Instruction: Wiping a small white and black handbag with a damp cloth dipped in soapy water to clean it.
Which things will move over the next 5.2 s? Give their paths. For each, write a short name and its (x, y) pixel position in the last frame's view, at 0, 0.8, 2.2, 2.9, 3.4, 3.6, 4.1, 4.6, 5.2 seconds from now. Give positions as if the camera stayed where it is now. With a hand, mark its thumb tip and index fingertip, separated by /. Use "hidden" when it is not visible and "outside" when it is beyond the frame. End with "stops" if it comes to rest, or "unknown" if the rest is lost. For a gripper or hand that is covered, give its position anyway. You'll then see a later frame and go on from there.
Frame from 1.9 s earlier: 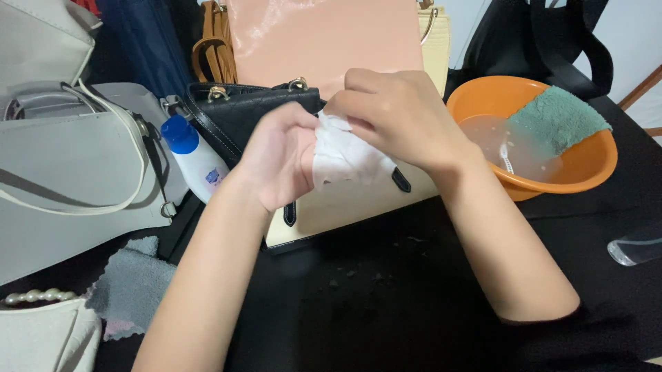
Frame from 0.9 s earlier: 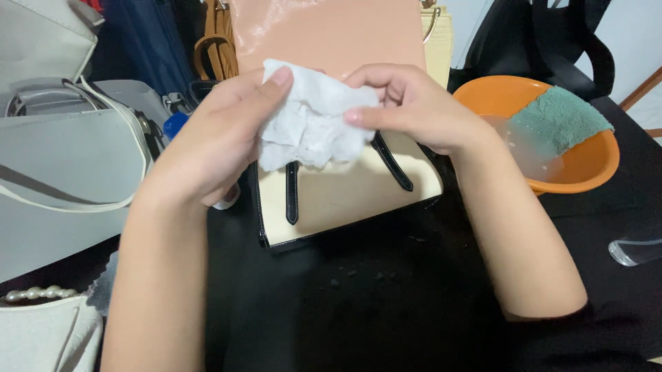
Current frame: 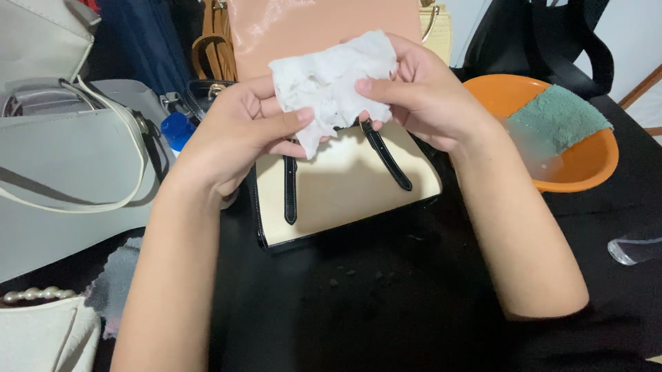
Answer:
white wet wipe: (331, 88) (332, 100) (354, 153) (370, 135) (341, 185) (342, 187) stops
left hand: (316, 114)/(327, 88) (296, 111)/(333, 122) (309, 156)/(309, 148) (318, 149)/(334, 115) (308, 162)/(311, 143) (302, 166)/(308, 150) (297, 170)/(304, 155) (305, 174)/(307, 167) (303, 181)/(301, 161)
right hand: (354, 86)/(345, 57) (365, 97)/(364, 96) (369, 108)/(358, 112) (414, 111)/(399, 106) (363, 150)/(362, 144) (364, 151)/(364, 144) (373, 152)/(364, 150) (372, 149)/(364, 151) (359, 167)/(350, 156)

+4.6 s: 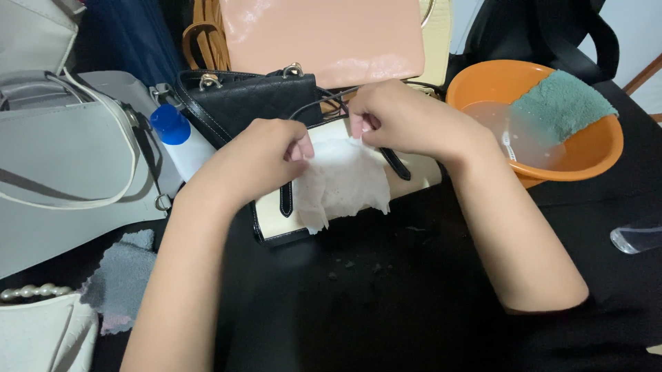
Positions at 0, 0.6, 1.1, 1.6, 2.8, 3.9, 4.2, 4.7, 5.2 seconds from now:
white wet wipe: (342, 181) (341, 183) (339, 181) (336, 175) (337, 169) (335, 163) (337, 161) stops
left hand: (301, 166)/(303, 158) (299, 172)/(297, 152) (306, 169)/(302, 153) (302, 162)/(300, 149) (316, 232)/(314, 208) (313, 206)/(312, 188) (303, 182)/(308, 171) (313, 185)/(301, 188) (305, 185)/(302, 185)
right hand: (370, 139)/(361, 140) (356, 157)/(347, 146) (357, 163)/(357, 148) (359, 154)/(359, 141) (382, 192)/(383, 187) (371, 158)/(385, 176) (370, 166)/(387, 165) (367, 171)/(373, 172) (371, 172)/(376, 173)

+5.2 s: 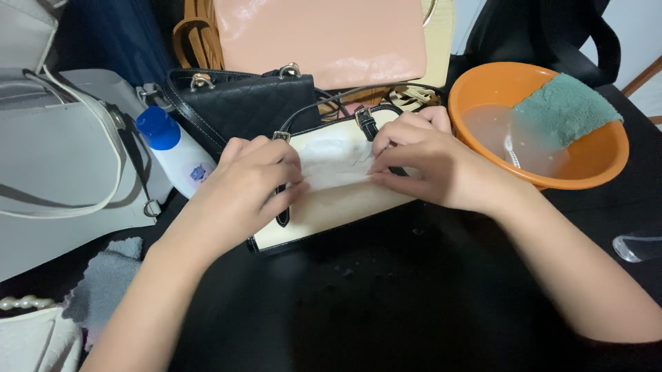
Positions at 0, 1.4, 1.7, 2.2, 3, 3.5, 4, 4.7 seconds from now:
white wet wipe: (336, 163) (341, 180) (338, 172) (333, 165) (330, 172) (358, 112) (353, 109) (309, 81)
left hand: (301, 192)/(298, 192) (311, 211)/(305, 213) (287, 180)/(294, 191) (288, 165)/(292, 180) (297, 170)/(291, 166) (318, 137)/(317, 128) (344, 141)/(364, 112) (316, 95)/(319, 65)
right hand: (371, 180)/(377, 181) (378, 188)/(380, 188) (373, 166)/(373, 169) (360, 140)/(354, 147) (360, 163)/(369, 159) (393, 85)/(388, 67) (363, 79)/(363, 43) (361, 64)/(348, 10)

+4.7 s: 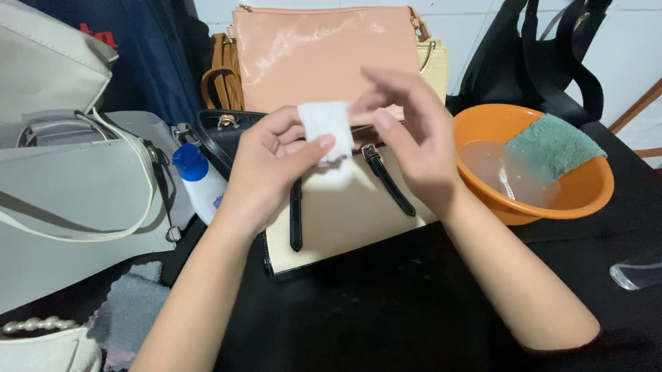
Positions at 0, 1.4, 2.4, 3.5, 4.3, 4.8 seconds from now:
white wet wipe: (326, 131) (329, 171) (344, 154) (412, 213) (352, 263) (344, 166)
left hand: (332, 143)/(334, 117) (315, 185)/(322, 186) (322, 169)/(328, 170) (390, 233)/(413, 225) (317, 286)/(350, 274) (320, 184)/(329, 174)
right hand: (370, 119)/(359, 77) (402, 181)/(388, 151) (401, 181)/(396, 158) (409, 181)/(403, 145) (409, 182)/(399, 148) (408, 178)/(403, 144)

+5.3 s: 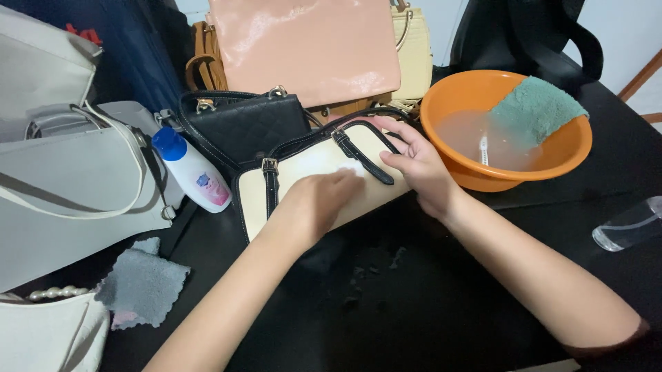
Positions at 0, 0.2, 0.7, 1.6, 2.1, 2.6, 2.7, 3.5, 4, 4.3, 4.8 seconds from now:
white wet wipe: (352, 167) (360, 185) (325, 221) (328, 175) (312, 224) (331, 163) (341, 175) (243, 196) (275, 219) (280, 226) (283, 224)
left hand: (339, 189)/(353, 184) (348, 210)/(362, 200) (310, 247)/(322, 239) (312, 186)/(325, 185) (293, 242)/(316, 236) (307, 182)/(340, 170) (316, 188)/(342, 175) (224, 209)/(234, 186) (254, 234)/(271, 214) (254, 240)/(272, 217) (257, 241)/(276, 219)
right hand: (381, 152)/(377, 117) (382, 151)/(377, 116) (382, 155)/(375, 119) (380, 154)/(373, 123) (384, 154)/(378, 125) (379, 155)/(372, 126) (380, 155)/(372, 126) (384, 153)/(373, 126) (337, 213)/(323, 188) (329, 231)/(314, 204) (329, 232)/(313, 210)

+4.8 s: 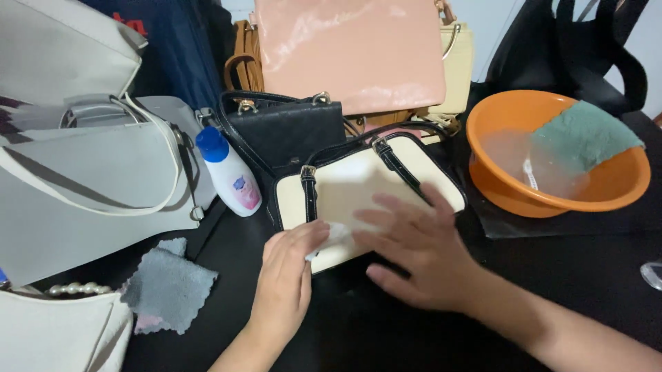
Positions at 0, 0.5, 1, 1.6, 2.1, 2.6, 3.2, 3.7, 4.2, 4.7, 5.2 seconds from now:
white wet wipe: (330, 237) (333, 243) (345, 260) (342, 258) (311, 217) (343, 174) (350, 221) (372, 218) (370, 225) (367, 232) (365, 240)
left hand: (302, 253)/(324, 231) (304, 255)/(328, 239) (324, 282)/(342, 267) (321, 278)/(342, 268) (293, 226)/(307, 207) (327, 179)/(339, 160) (336, 209)/(350, 221) (342, 227)/(355, 235) (357, 196)/(370, 184) (357, 180)/(366, 175) (344, 239)/(370, 233)
right hand: (378, 248)/(362, 224) (375, 261)/(364, 227) (383, 282)/(375, 236) (403, 275)/(403, 242) (526, 206)/(449, 178) (429, 219)/(424, 166) (388, 230)/(397, 158) (388, 234)/(397, 160) (392, 237)/(398, 159) (399, 239)/(408, 148) (401, 237)/(407, 146)

